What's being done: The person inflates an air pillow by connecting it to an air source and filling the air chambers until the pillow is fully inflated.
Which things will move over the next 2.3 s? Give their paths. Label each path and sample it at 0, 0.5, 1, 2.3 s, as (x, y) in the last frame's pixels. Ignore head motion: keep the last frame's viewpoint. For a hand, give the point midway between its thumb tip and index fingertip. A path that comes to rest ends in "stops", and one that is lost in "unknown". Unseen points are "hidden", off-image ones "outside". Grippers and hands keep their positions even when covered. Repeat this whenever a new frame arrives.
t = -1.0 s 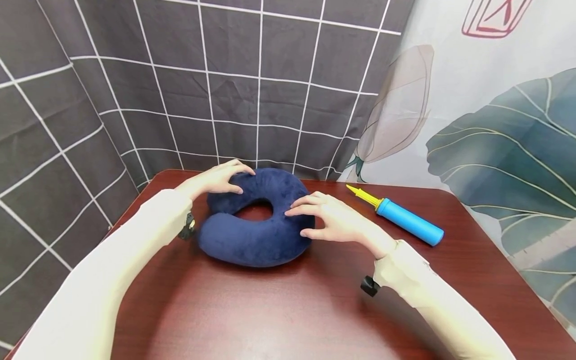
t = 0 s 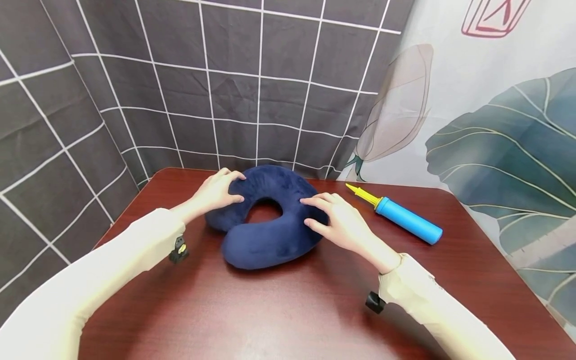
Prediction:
navy U-shaped neck pillow: (267, 217) (270, 217) (273, 217) (279, 216)

